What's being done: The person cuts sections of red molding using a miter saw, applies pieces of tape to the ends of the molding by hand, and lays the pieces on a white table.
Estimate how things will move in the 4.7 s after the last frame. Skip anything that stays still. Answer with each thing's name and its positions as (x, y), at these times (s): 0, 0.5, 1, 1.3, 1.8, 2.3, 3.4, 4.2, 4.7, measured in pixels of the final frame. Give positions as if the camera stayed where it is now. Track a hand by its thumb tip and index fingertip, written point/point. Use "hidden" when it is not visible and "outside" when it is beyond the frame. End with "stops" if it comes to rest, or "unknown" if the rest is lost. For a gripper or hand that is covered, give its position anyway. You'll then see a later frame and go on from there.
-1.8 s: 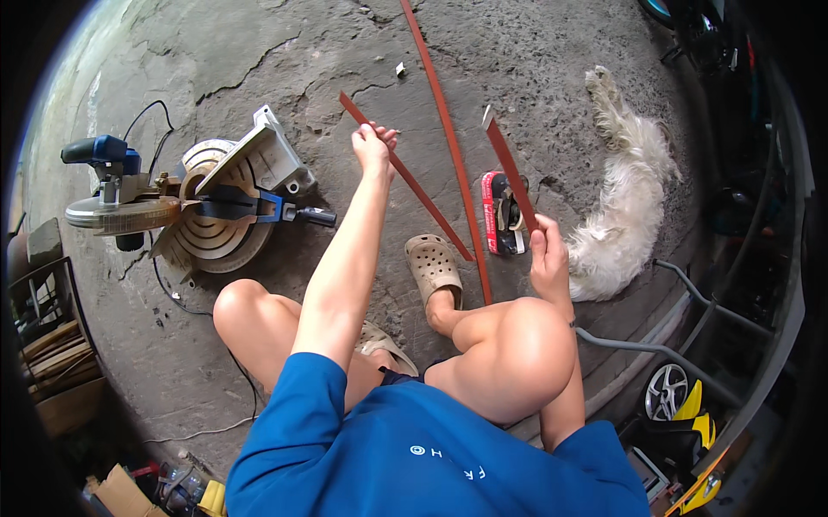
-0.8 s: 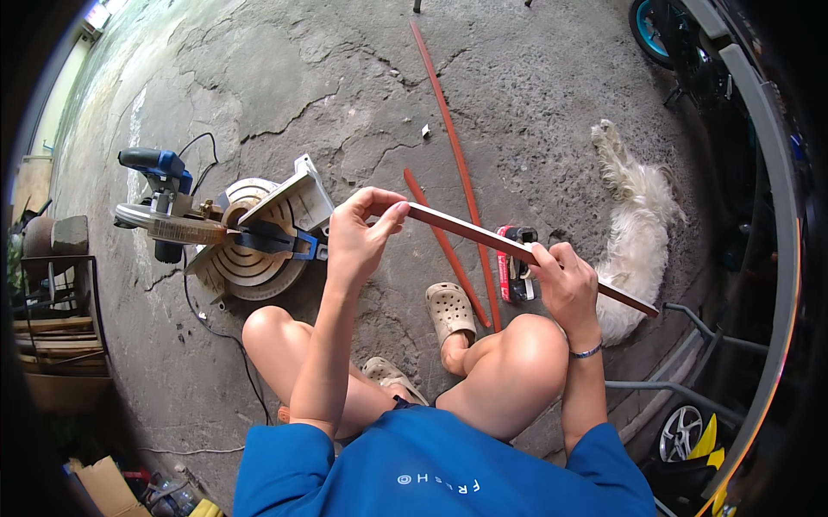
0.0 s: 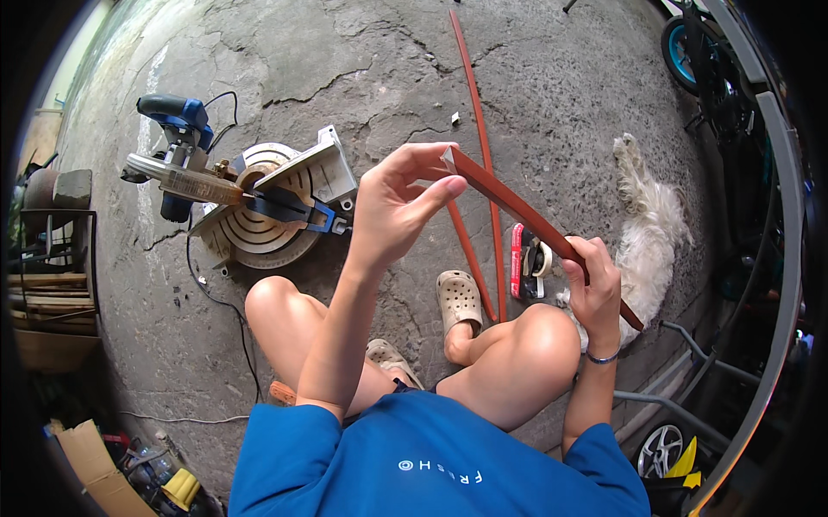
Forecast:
short red molding piece: (541, 226) (508, 210) (517, 246) (511, 229) (518, 226) (529, 252) (387, 238) (392, 241) (429, 224)
piece of masking tape: (449, 159) (454, 137) (470, 167) (486, 174) (482, 178) (509, 192) hidden hidden hidden
left hand: (456, 182)/(451, 146) (499, 179)/(499, 163) (497, 201)/(498, 160) (509, 199)/(503, 174) (505, 202)/(498, 175) (492, 236)/(505, 210) (252, 183)/(313, 196) (229, 207)/(296, 224) (277, 139)/(281, 161)
right hand: (566, 256)/(571, 239) (558, 212)/(551, 209) (507, 188)/(511, 171) (518, 189)/(521, 175) (517, 195)/(523, 180) (527, 173)/(554, 159) (557, 161)/(552, 161) (587, 159)/(592, 152) (476, 277)/(478, 264)

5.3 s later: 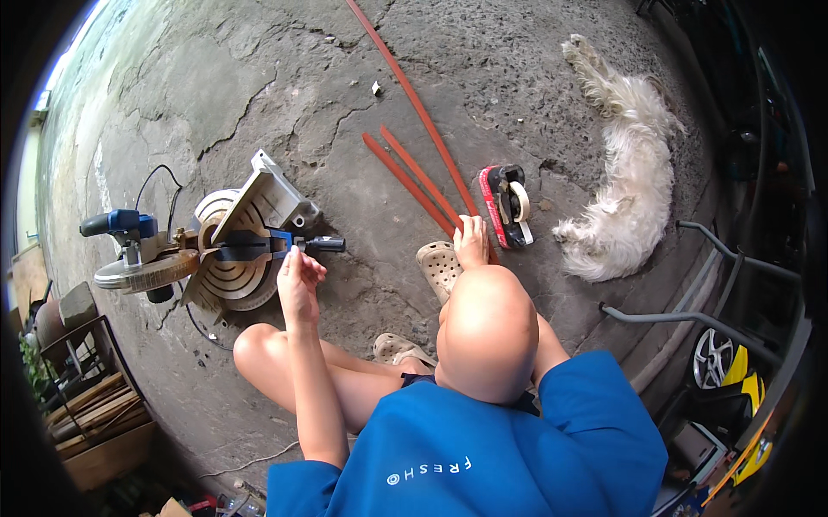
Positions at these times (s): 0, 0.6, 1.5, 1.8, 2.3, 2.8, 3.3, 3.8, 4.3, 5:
long red molding strip: (431, 129) (418, 115) (448, 57) (576, 112) (637, 184) (607, 153) (519, 84) (349, 150) (349, 168) (336, 150)
left hand: (290, 247)/(305, 261) (320, 259)/(333, 269) (342, 221)/(353, 231) (367, 229)/(376, 240) (392, 230)/(398, 241) (596, 352)/(564, 260) (381, 323)/(405, 211) (212, 311)/(219, 244) (213, 324)/(221, 284) (215, 323)/(214, 279)
right hand: (458, 228)/(463, 216) (468, 207)/(477, 200) (527, 190)/(525, 174) (574, 235)/(576, 219) (624, 86)/(624, 74) (609, 15)/(605, 16) outside (517, 22)/(513, 21) (505, 31)/(506, 31) (527, 83)/(526, 97)

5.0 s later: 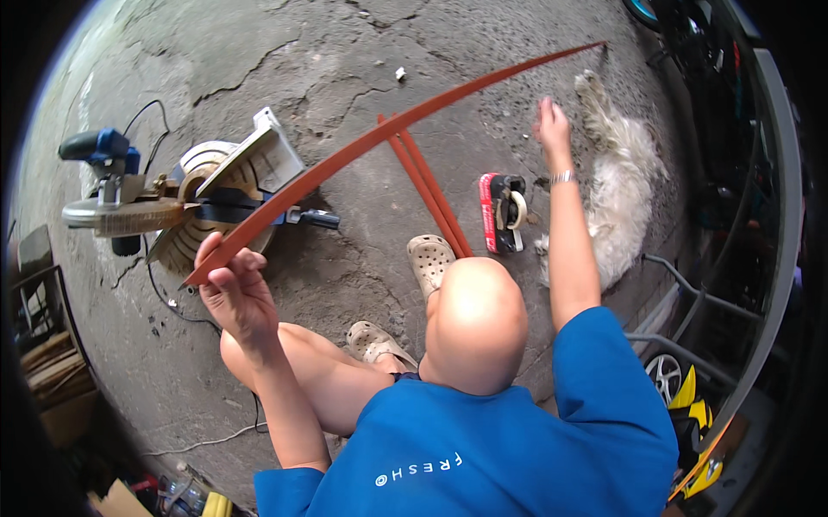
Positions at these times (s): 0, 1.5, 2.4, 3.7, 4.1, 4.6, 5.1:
long red molding strip: (404, 119) (367, 71) (357, 200) (374, 158) (370, 146) (377, 153) (384, 149)
piece of masking tape: hidden hidden (220, 308) (212, 295) (217, 273) stops
left hand: (213, 284)/(215, 231) (140, 231)/(156, 166) (234, 341)/(214, 246) (220, 303)/(183, 281) (232, 278)/(204, 260) (199, 275)/(209, 265) (242, 273)/(222, 256)
right hand: (549, 106)/(543, 118) (545, 249)/(544, 240) (214, 305)/(224, 278) (303, 229)/(300, 207) (295, 223)/(288, 200) (294, 230)/(291, 211) (292, 232)/(287, 206)

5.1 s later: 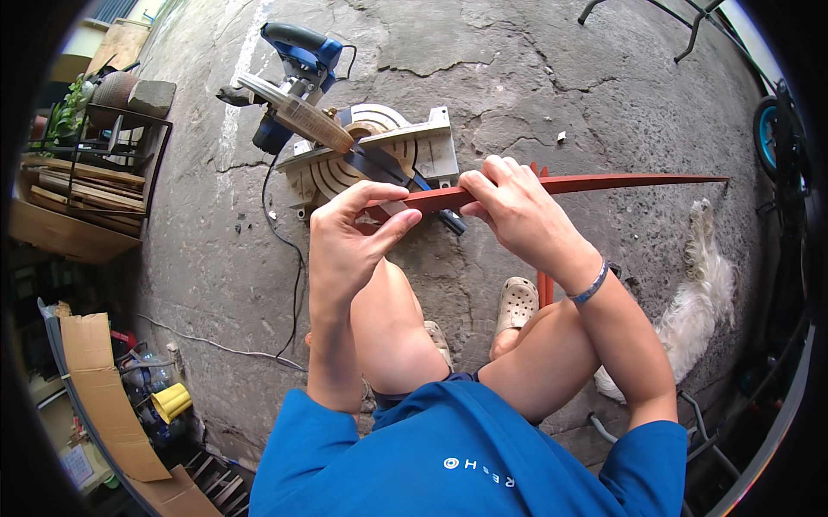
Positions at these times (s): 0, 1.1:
long red molding strip: (559, 185) (532, 159)
piece of masking tape: (393, 207) (367, 174)
left hand: (414, 213)/(404, 193) (449, 220)/(422, 225)
right hand: (464, 207)/(470, 187) (555, 159)/(555, 152)

